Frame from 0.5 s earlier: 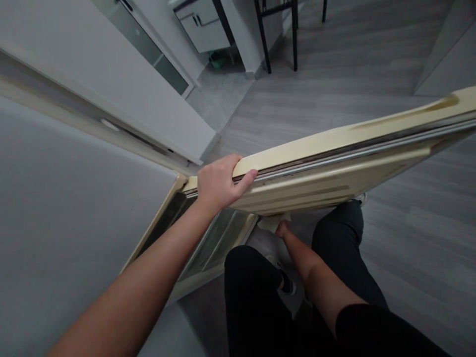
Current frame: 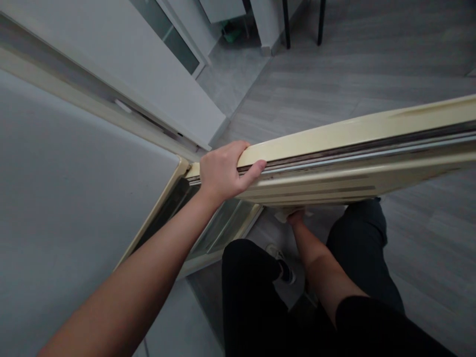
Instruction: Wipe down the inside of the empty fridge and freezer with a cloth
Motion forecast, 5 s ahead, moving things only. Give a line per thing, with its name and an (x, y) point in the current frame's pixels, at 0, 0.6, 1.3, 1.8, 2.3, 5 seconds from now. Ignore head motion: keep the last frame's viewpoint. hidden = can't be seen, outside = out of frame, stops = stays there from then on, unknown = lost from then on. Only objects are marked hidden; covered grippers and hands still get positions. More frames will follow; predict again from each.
white cloth: hidden (362, 216) (277, 190) (268, 206) (277, 209) (281, 212)

